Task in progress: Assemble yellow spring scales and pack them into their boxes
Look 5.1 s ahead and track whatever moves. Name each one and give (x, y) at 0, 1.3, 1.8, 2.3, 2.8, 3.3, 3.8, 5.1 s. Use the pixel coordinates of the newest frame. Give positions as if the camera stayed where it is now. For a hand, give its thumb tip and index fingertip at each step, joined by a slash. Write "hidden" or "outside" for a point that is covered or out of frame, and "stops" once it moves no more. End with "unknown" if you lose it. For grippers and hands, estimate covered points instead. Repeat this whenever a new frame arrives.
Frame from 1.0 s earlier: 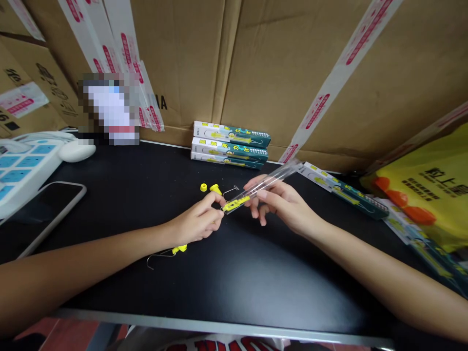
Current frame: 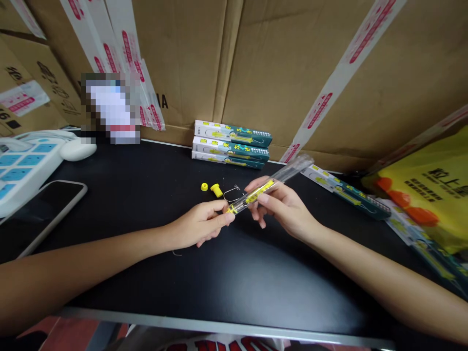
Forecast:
yellow scale rod with spring and hook: (235, 208) (264, 190) (275, 180) (268, 180) (279, 192) (281, 194) (279, 200) (266, 201)
clear plastic scale tube: (271, 184) (291, 168) (303, 156) (272, 177) (282, 190) (283, 192) (279, 199) (270, 200)
left hand: (236, 214)/(226, 222) (233, 203)/(236, 202) (237, 216)/(235, 221) (230, 214)/(228, 221) (226, 214)/(226, 219) (228, 216)/(228, 218) (229, 221)/(228, 224) (230, 217)/(221, 220)
right hand: (255, 196)/(248, 191) (264, 184)/(259, 184) (281, 168)/(272, 171) (252, 193)/(251, 188) (247, 208)/(250, 199) (252, 206)/(249, 201) (247, 212)/(250, 208) (243, 209)/(242, 205)

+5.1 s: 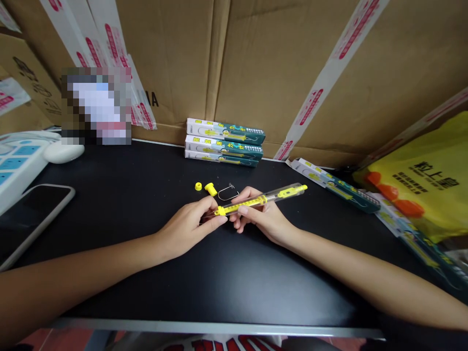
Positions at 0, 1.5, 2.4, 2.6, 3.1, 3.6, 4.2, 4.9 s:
yellow scale rod with spring and hook: (260, 200) (238, 200) (218, 180) (217, 184) (211, 182) (213, 183) (215, 187) (216, 186)
clear plastic scale tube: (263, 199) (238, 200) (216, 180) (215, 184) (210, 182) (211, 183) (213, 187) (214, 186)
left hand: (224, 217)/(216, 220) (217, 202)/(214, 205) (196, 182)/(194, 196) (197, 184)/(194, 197) (194, 180)/(191, 193) (195, 182)/(193, 195) stops
right hand: (237, 208)/(235, 204) (242, 204)/(235, 197) (244, 188)/(242, 184) (232, 188)/(235, 184) (251, 181)/(258, 178) (255, 180)/(259, 176) (250, 186)/(254, 182) (251, 189)/(254, 180)

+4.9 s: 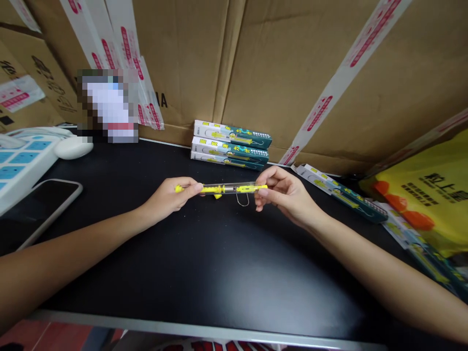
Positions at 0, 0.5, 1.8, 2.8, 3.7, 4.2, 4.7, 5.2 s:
yellow scale rod with spring and hook: (222, 188) (216, 175) (219, 181) (221, 186) stops
clear plastic scale tube: (220, 188) (214, 175) (217, 181) (220, 186) stops
yellow flanged end cap: (218, 196) (218, 196) (268, 174) (262, 182) stops
left hand: (203, 185)/(196, 198) (195, 172)/(195, 187) (199, 178)/(200, 192) (202, 183)/(194, 196) stops
right hand: (257, 193)/(260, 185) (238, 192)/(234, 186) (270, 174)/(282, 177) (263, 185)/(274, 185) (263, 192)/(271, 180) (265, 183)/(264, 178) (262, 186)/(262, 177) (259, 190)/(260, 177)

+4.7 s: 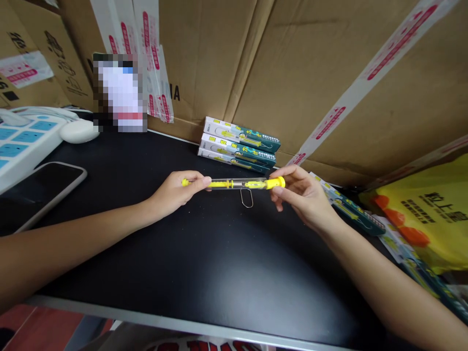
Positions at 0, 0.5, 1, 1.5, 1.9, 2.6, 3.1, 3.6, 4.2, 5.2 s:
yellow scale rod with spring and hook: (229, 183) (229, 185) (230, 187) (232, 191) (232, 193) (231, 187) (230, 188) (227, 187) (234, 193) (247, 196)
clear plastic scale tube: (228, 183) (228, 185) (229, 187) (232, 191) (232, 193) (231, 187) (230, 188) (227, 187) (237, 192) (250, 194)
yellow flanged end cap: (276, 182) (274, 185) (274, 187) (276, 194) (276, 197) (271, 188) (268, 189) (261, 187) (268, 180) (280, 174)
left hand: (211, 179)/(204, 194) (211, 181)/(204, 194) (212, 182)/(206, 194) (213, 186)/(208, 196) (214, 189)/(208, 196) (213, 185)/(207, 193) (213, 186)/(207, 193) (212, 186)/(208, 191) (219, 210)/(225, 195) (219, 221)/(232, 192)
right hand: (272, 189)/(273, 179) (269, 192)/(270, 179) (269, 196)/(271, 185) (278, 186)/(277, 198) (281, 175)/(275, 205) (275, 181)/(279, 194) (272, 182)/(271, 196) (266, 190)/(266, 187) (264, 186)/(266, 177) (275, 180)/(273, 171)

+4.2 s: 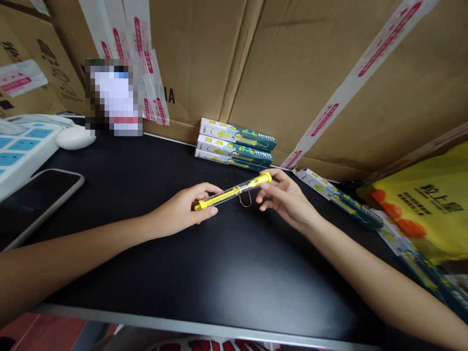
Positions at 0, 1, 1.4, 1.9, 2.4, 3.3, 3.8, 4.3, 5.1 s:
yellow scale rod with spring and hook: (232, 193) (244, 195) (246, 201) (245, 207) (233, 222) (234, 219) (240, 210) (240, 211) (234, 218)
clear plastic scale tube: (234, 192) (247, 193) (249, 200) (248, 204) (246, 208) (241, 211) (243, 208) (242, 209) (240, 212)
yellow flanged end cap: (265, 178) (276, 172) (279, 172) (275, 174) (269, 179) (260, 182) (266, 177) (266, 178) (262, 187)
left hand: (217, 210)/(223, 195) (217, 221)/(229, 192) (220, 234)/(233, 205) (220, 241)/(241, 238) (221, 253)/(237, 241) (215, 263)/(238, 240) (220, 253)/(233, 242) stops
right hand: (261, 185)/(263, 175) (271, 178)/(270, 170) (271, 183)/(267, 170) (274, 180)/(265, 165) (273, 178)/(262, 173) (257, 191)/(252, 178) (273, 173)/(256, 173) (272, 172)/(263, 184) (264, 181)/(254, 180)

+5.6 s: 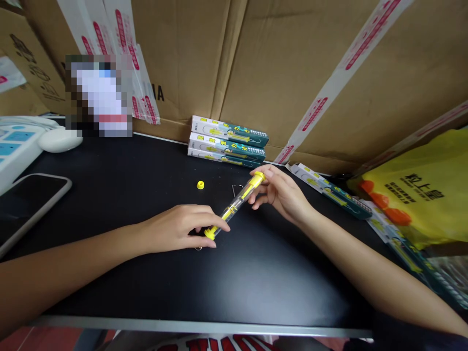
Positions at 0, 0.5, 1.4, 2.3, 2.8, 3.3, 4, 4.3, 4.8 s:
yellow scale rod with spring and hook: (230, 212) (227, 204) (237, 192) (216, 198) (221, 193) (229, 182) stops
clear plastic scale tube: (235, 205) (238, 193) (243, 189) (239, 184) (239, 184) (241, 178) (240, 182) (239, 183) (240, 179)
yellow flanged end cap: (257, 179) (263, 169) (275, 167) (268, 169) (268, 170) (272, 169) (266, 172) (264, 173) (268, 169)
left hand: (215, 245)/(228, 233) (217, 221)/(227, 210) (213, 219)/(220, 184) (196, 216)/(214, 186) (186, 215)/(185, 212) (198, 195)/(194, 195) (203, 199)/(199, 198) (203, 198)/(198, 198) (200, 195)/(197, 195)
right hand: (263, 171)/(254, 175) (265, 173)/(257, 164) (265, 175)/(261, 164) (260, 174)/(259, 171) (259, 177)/(257, 170) (262, 174)/(261, 167) (269, 165)/(257, 166) (268, 166)/(259, 168) (270, 164)/(264, 170)

